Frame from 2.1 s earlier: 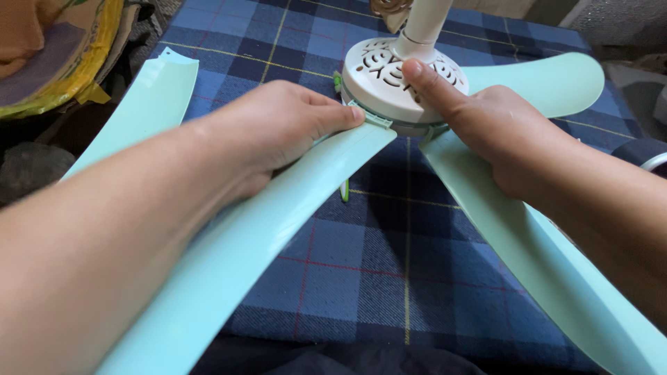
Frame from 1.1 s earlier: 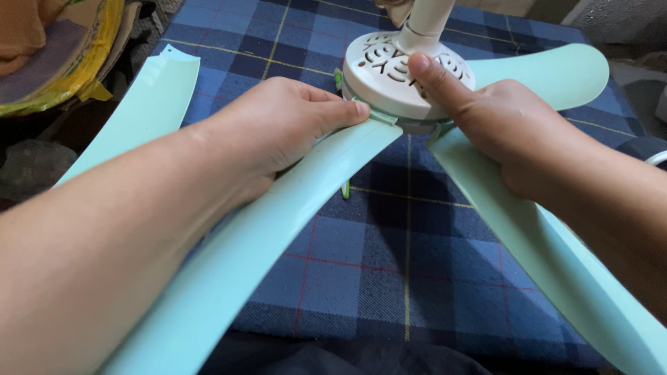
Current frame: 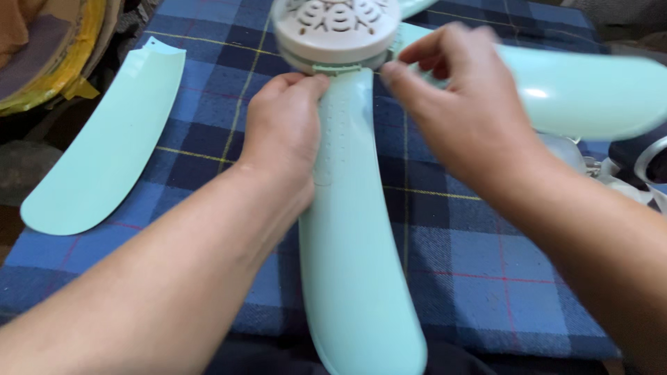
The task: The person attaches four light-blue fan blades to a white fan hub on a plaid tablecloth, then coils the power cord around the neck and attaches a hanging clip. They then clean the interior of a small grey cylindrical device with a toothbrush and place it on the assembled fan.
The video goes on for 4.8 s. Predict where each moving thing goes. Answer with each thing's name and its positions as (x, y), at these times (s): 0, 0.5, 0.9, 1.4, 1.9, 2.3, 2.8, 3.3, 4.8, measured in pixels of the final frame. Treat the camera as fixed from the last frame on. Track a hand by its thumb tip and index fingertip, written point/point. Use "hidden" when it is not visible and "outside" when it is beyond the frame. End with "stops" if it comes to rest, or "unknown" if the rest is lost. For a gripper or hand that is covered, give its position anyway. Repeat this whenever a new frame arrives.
white fan body with light-blue cap and fitted blades: (337, 26) (308, 64) (315, 80) (354, 95) (358, 107) (356, 105) (354, 105) (361, 70) (375, 79)
light-blue fan blade: (352, 224) (403, 251) (436, 255) (495, 249) (483, 260) (482, 261) (483, 260) (496, 239) (512, 243)
light-blue fan blade: (112, 141) (112, 141) (112, 141) (112, 141) (90, 146) (92, 148) (113, 134) (168, 178) (206, 253)
coiled brown power cord: (311, 3) (244, 13) (254, 21) (303, 31) (323, 36) (320, 34) (317, 36) (329, 6) (341, 16)
left hand: (325, 74)/(331, 86) (308, 123)/(319, 113) (333, 139)/(334, 129) (372, 155)/(371, 165) (222, 109)/(212, 85) (196, 122)/(176, 71) (188, 132)/(168, 108) (223, 158)/(218, 141) (301, 128)/(294, 167)
right hand: (390, 72)/(415, 65) (359, 123)/(340, 117) (378, 130)/(354, 123) (373, 104)/(409, 145) (375, 117)/(393, 162) (375, 113)/(386, 159) (371, 115)/(391, 159) (398, 81)/(415, 140) (420, 109)/(432, 182)

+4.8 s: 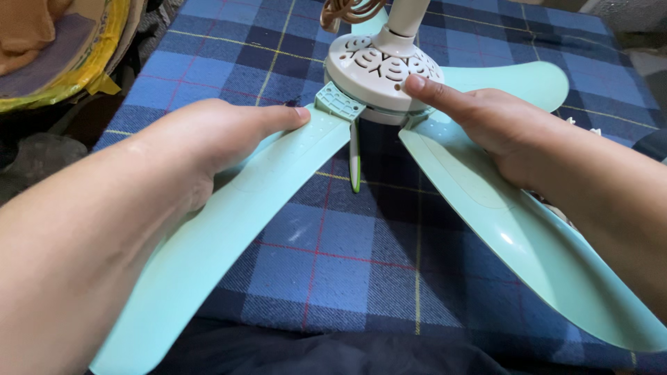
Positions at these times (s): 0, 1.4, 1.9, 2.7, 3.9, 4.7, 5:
white fan body with light-blue cap and fitted blades: (384, 73) (393, 79) (399, 58) (389, 80) (397, 74) stops
light-blue fan blade: (516, 234) (541, 228) (544, 200) (537, 212) (503, 195) (497, 198) (497, 194)
light-blue fan blade: (224, 229) (255, 212) (266, 219) (254, 232) (270, 130) (279, 134) (282, 133)
coiled brown power cord: (351, 10) (366, 7) (363, 7) (359, 6) outside outside outside
left hand: (310, 120)/(302, 158) (350, 103)/(350, 119) (331, 97)/(342, 125) (326, 117)/(332, 128) (335, 100)/(338, 118) stops
right hand: (427, 102)/(437, 175) (413, 65)/(407, 129) (415, 51)/(428, 139) (400, 72)/(422, 123) (409, 80)/(427, 134) (419, 72)/(418, 135) (418, 70)/(418, 134)

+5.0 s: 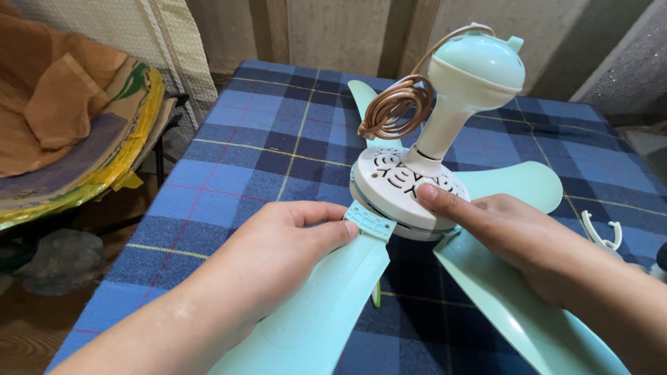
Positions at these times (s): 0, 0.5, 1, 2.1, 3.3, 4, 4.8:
white fan body with light-blue cap and fitted blades: (409, 189) (404, 188) (404, 186) (407, 173) (382, 154) (400, 158) (375, 164)
light-blue fan blade: (526, 318) (519, 315) (526, 313) (538, 309) (470, 310) (381, 326) (266, 295)
light-blue fan blade: (311, 312) (318, 319) (312, 319) (328, 316) (201, 263) (208, 170) (238, 147)
coiled brown power cord: (398, 109) (389, 111) (387, 111) (395, 96) (345, 101) (400, 102) (374, 109)
left hand: (354, 231)/(359, 237) (363, 229)/(372, 249) (375, 216)/(374, 247) (381, 206)/(386, 230) (345, 200)/(322, 168) (389, 243)/(392, 224) (337, 211)/(329, 220)
right hand: (428, 190)/(433, 243) (420, 189)/(429, 243) (416, 191)/(435, 246) (428, 178)/(437, 230) (394, 171)/(393, 198) (396, 181)/(380, 207) (430, 246)/(460, 204)

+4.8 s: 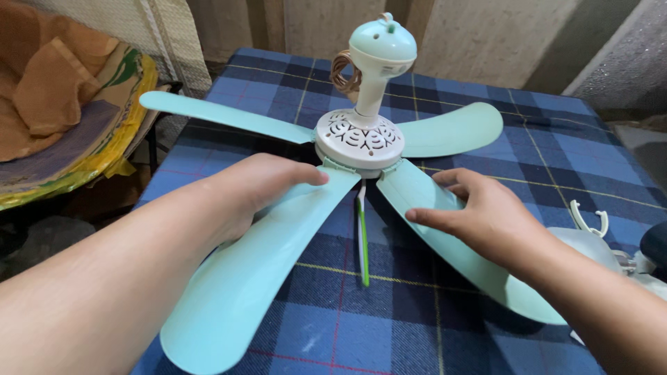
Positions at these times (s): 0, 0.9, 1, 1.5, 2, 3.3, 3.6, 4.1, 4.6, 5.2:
light-blue fan blade: (255, 260) (271, 248) stops
light-blue fan blade: (227, 116) (239, 107) stops
green and white toothbrush: (363, 229) (358, 213) (357, 211) (349, 229) (272, 184) (278, 154) stops
coiled brown power cord: (345, 73) (340, 78) (340, 78) (340, 78) (340, 78) (340, 78) (337, 117) (362, 138) (379, 134) (352, 108)
left hand: (323, 183)/(316, 195) (363, 265)/(357, 244) (357, 257)/(356, 237) (361, 245)/(353, 248) (270, 211)/(261, 214) (390, 77)/(368, 50) (393, 80)/(347, 73) (370, 89)/(352, 80) (384, 94)/(367, 96) (381, 126)/(333, 129)
right hand: (410, 218)/(441, 181) (417, 207)/(428, 192) (419, 205)/(429, 194) (424, 193)/(421, 202) (417, 206)/(421, 209) (412, 232)/(415, 202) stops

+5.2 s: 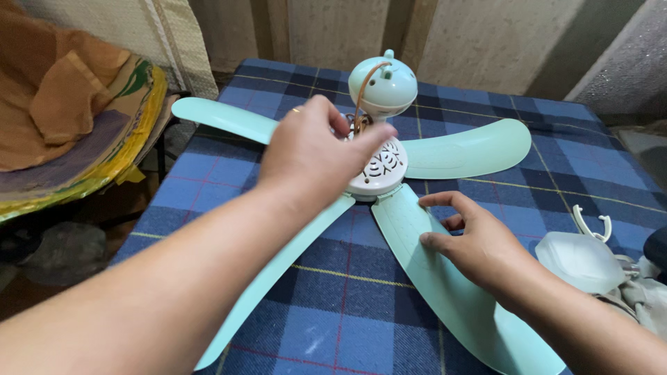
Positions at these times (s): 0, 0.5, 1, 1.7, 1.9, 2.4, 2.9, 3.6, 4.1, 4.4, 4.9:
coiled brown power cord: (356, 125) (345, 134) (386, 156) (398, 152) (397, 152) (404, 145) (411, 156) (417, 152) (401, 152) (382, 153) (372, 151)
left hand: (386, 134)/(337, 137) (346, 144)/(324, 137) (374, 150)/(391, 152) (398, 156)/(387, 153) (403, 142)/(390, 152) (409, 106)/(393, 117) (406, 121)/(398, 126) (413, 137)/(387, 147) (391, 155)/(384, 153) (362, 149)/(365, 149) (356, 146)/(351, 145)
right hand: (417, 237)/(421, 206) (417, 237)/(421, 206) (417, 236)/(423, 205) (418, 234)/(423, 204) (419, 234)/(423, 204) (418, 235)/(422, 205) (417, 236)/(422, 206) (419, 233)/(422, 205) (426, 215)/(425, 196) (407, 171)/(406, 143) (372, 168)/(387, 155)

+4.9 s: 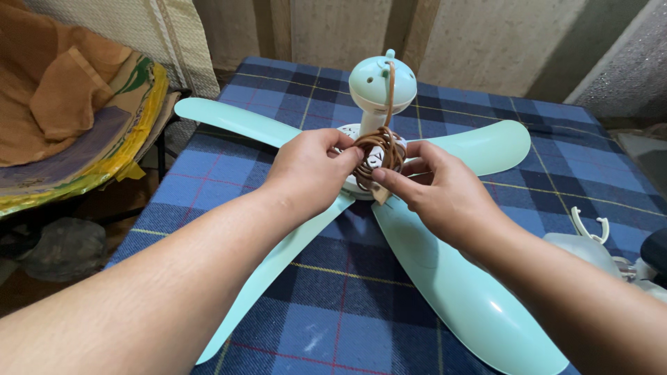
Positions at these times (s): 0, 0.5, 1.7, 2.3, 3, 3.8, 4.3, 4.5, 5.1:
coiled brown power cord: (378, 159) (383, 158) (396, 160) (389, 157) (395, 153) (400, 168) stops
white plastic hanging clip: (590, 227) (590, 227) (590, 227) (561, 193) (531, 159) (445, 71) (374, 15) (384, 19) (405, 26)
left hand: (360, 151)/(355, 150) (364, 160)/(365, 144) (403, 191)/(385, 218) (494, 190)/(488, 220) (482, 179)/(487, 206) (398, 103)/(399, 93) (380, 63)/(376, 69) (383, 69)/(377, 71) (391, 81)/(400, 65)
right hand: (377, 174)/(391, 161) (375, 176)/(390, 152) (449, 158)/(485, 129) (544, 201)/(558, 214) (524, 175)/(520, 168) (427, 96)/(404, 78) (403, 61)/(379, 56) (397, 60)/(375, 64) (403, 61)/(384, 67)

